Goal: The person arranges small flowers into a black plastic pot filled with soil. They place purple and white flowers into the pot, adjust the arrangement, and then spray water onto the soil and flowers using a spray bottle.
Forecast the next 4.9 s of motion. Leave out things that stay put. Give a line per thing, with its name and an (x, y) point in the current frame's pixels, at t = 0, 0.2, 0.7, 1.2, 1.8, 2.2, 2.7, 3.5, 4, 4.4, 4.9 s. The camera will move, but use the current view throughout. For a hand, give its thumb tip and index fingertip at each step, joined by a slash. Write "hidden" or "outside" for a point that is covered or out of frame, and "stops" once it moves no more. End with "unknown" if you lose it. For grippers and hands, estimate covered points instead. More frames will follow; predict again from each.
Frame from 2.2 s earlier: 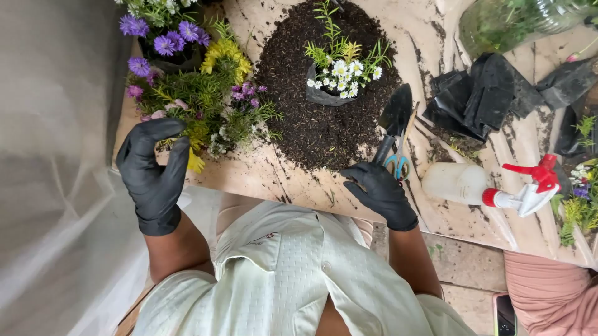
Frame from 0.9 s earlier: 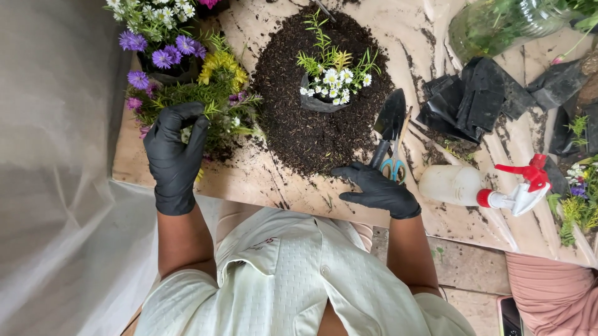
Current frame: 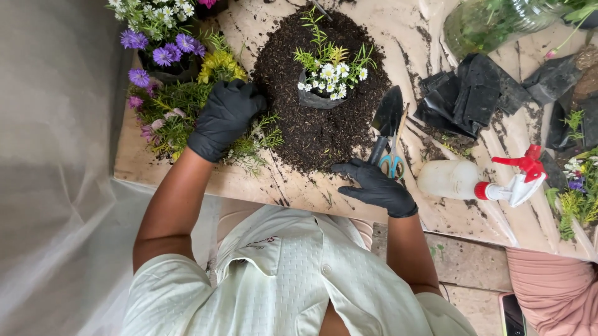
pink-purple flower sprig: (254, 91) (257, 90) (326, 143) (384, 103) (353, 86) (351, 89) (352, 89) (377, 108) (358, 134) stops
left hand: (257, 104)/(254, 94) (244, 92)/(247, 86) (304, 150)/(300, 144) (304, 122)/(298, 104) (311, 88)/(312, 76) (316, 89)/(317, 80) (312, 84)/(317, 77) (308, 126)/(295, 106) (335, 154)/(340, 146) (334, 153)/(338, 145) (332, 149)/(339, 146)
right hand: (335, 188)/(329, 165) (344, 184)/(338, 165) (315, 154)/(315, 140) (368, 105)/(365, 108) (349, 88)/(353, 89) (347, 89)/(351, 87) (348, 89)/(352, 83) (363, 111)/(367, 104) (345, 144)/(344, 134) (335, 147)/(343, 129) (338, 142)/(347, 127)

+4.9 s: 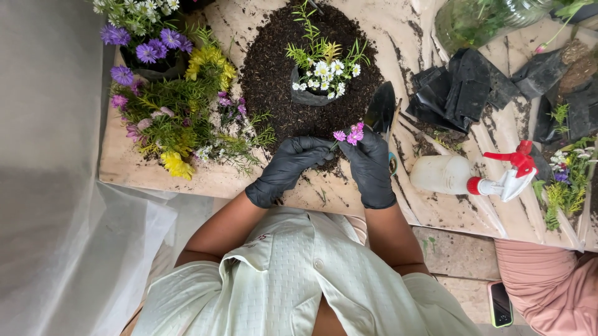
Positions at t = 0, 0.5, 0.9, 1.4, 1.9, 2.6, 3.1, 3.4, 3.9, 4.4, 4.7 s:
pink-purple flower sprig: (349, 135) (345, 138) (345, 137) (346, 136) (343, 137) (384, 103) (376, 90) (354, 87) (342, 85) stops
left hand: (326, 148)/(333, 144) (324, 147)/(328, 140) (325, 148)/(328, 140) (325, 148)/(327, 140) (324, 144)/(325, 137) (341, 92)/(349, 95) (339, 65)/(368, 42) (331, 66)/(338, 60) (323, 60)/(351, 29) (330, 90)/(319, 69) (277, 129)/(290, 107)
right hand: (331, 141)/(340, 125) (331, 144)/(338, 127) (327, 149)/(333, 129) (330, 140)/(335, 127) (329, 144)/(336, 127) (369, 104)/(374, 96) (366, 90)/(370, 81) (344, 86)/(349, 77) (336, 86)/(342, 77) (336, 89)/(338, 81) (337, 93)/(343, 84)

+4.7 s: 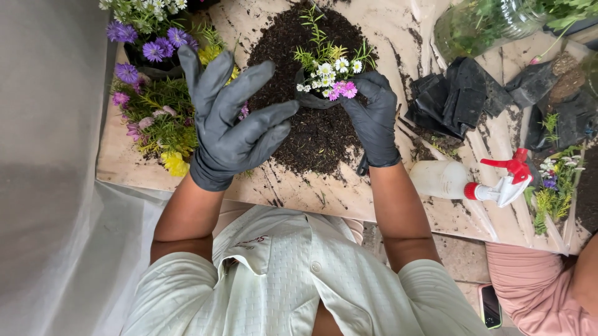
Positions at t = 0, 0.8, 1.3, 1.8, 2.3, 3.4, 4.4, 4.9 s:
green leafy sprig: hidden hidden hidden hidden hidden (262, 119) (254, 98) (255, 77)
left hand: (285, 128)/(298, 107) (283, 135)/(286, 118) (286, 136)/(275, 125) (290, 131)/(273, 127) (289, 127)/(295, 124) (243, 145)/(241, 124) (223, 110)/(213, 87) (224, 94)/(205, 67)
right hand: (339, 95)/(346, 86) (336, 98)/(346, 84) (336, 96)/(345, 80) (334, 97)/(342, 79) (342, 105)/(354, 87) (311, 186)/(308, 177) (314, 192)/(305, 176) (310, 200)/(299, 177)

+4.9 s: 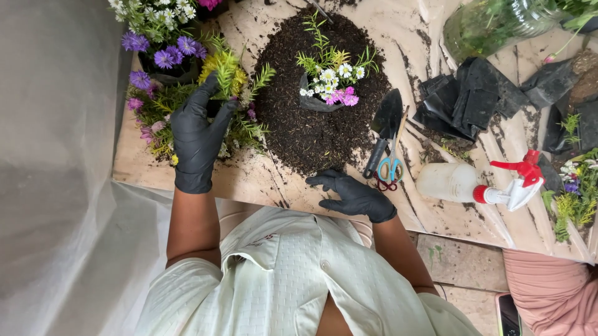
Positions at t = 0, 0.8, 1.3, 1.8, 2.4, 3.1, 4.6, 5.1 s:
pink-purple flower sprig: (343, 97) (343, 97) (343, 97) (343, 97) (343, 97) (343, 97) (328, 157) (263, 131)
left hand: (230, 98)/(212, 73) (214, 117)/(214, 97) (235, 149)/(241, 133) (236, 124)/(237, 121) (243, 147)/(245, 131) (263, 137)/(267, 131) (312, 162)/(316, 153) (246, 137)/(247, 133)
right hand: (315, 202)/(304, 179) (316, 205)/(303, 184) (319, 201)/(304, 187) (316, 189)/(308, 179) (321, 188)/(305, 178) (351, 136)/(360, 121) (329, 162)/(332, 150) (334, 156)/(330, 146)

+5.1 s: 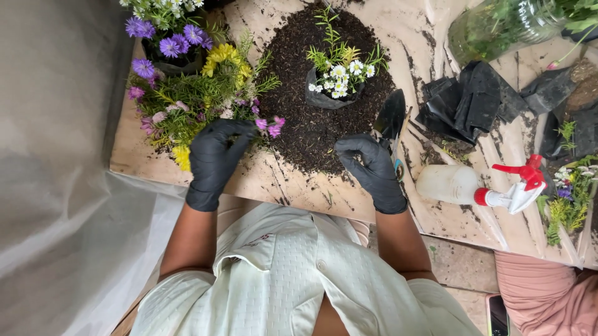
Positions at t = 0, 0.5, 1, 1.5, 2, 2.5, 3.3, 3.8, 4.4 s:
pink-purple flower sprig: (269, 126) (246, 129) (236, 117) stops
white daisy sprig with several blooms: hidden hidden hidden hidden (304, 149) (341, 145) (356, 132) (380, 100) (356, 90)
left hand: (251, 132)/(253, 128) (221, 129)/(224, 123) (251, 151)/(256, 135) (247, 145)/(249, 130) (302, 147)/(298, 138) (304, 139)/(308, 124) (323, 138)/(323, 133) (314, 110)/(317, 103) (328, 82)/(333, 68)
right hand: (341, 154)/(337, 144) (353, 148)/(350, 143) (350, 152)/(348, 145) (333, 162)/(332, 154) (312, 151)/(303, 146) (331, 147)/(327, 133) (345, 129)/(354, 117) (369, 94)/(383, 83) (361, 85)/(363, 76)

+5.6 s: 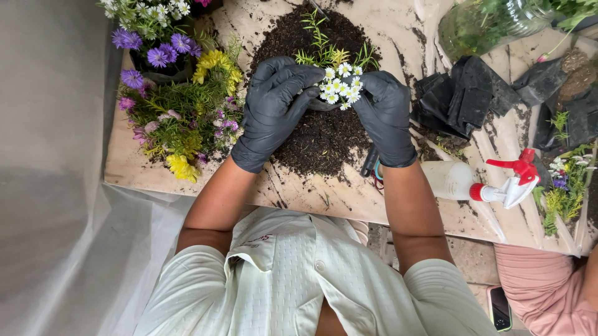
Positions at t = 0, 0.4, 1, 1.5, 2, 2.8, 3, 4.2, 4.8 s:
tiny white flower sprig: hidden hidden hidden hidden hidden hidden (326, 139) (354, 153) (411, 121)
left hand: (313, 83)/(319, 73) (313, 83)/(320, 75) (317, 88)/(315, 79) (184, 134)/(181, 124) (258, 140)/(260, 126) (307, 148)/(303, 151) (309, 154)/(311, 143) (326, 162)/(326, 157) (341, 144)/(333, 138)
right hand: (347, 87)/(348, 76) (348, 88)/(344, 79) (356, 99)/(360, 83) (336, 186)/(324, 178) (320, 204)/(313, 190) (304, 161)/(306, 144) (324, 150)/(325, 141) (347, 159)/(351, 141) (387, 119)/(388, 117)

